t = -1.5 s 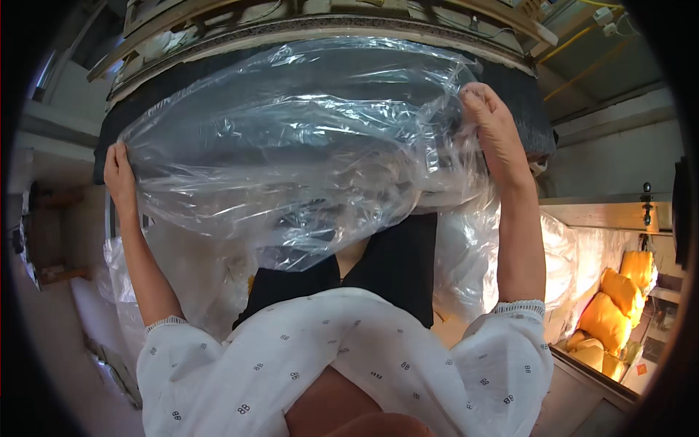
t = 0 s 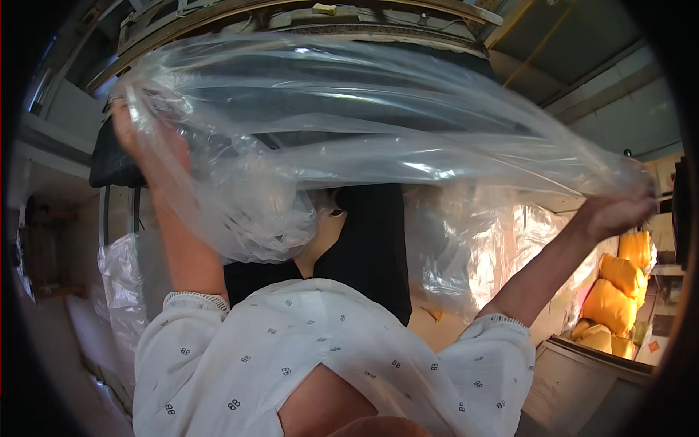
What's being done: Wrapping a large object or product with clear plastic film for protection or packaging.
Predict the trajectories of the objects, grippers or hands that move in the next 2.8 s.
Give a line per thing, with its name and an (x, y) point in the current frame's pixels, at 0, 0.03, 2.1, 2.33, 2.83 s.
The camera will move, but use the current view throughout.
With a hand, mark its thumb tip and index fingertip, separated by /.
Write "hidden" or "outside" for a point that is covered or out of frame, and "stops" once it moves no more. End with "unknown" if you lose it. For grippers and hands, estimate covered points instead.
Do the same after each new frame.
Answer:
large clear plastic bag: (328, 131) (347, 126) (297, 139) (292, 147) (301, 157)
left hand: (137, 96)/(136, 91) (161, 84)/(167, 83) (109, 107)/(112, 108) (109, 116)/(110, 115) (113, 109)/(111, 110)
right hand: (623, 182)/(615, 168) (645, 188)/(638, 174) (332, 203)/(334, 185) (377, 186)/(355, 187) (375, 223)/(401, 201)

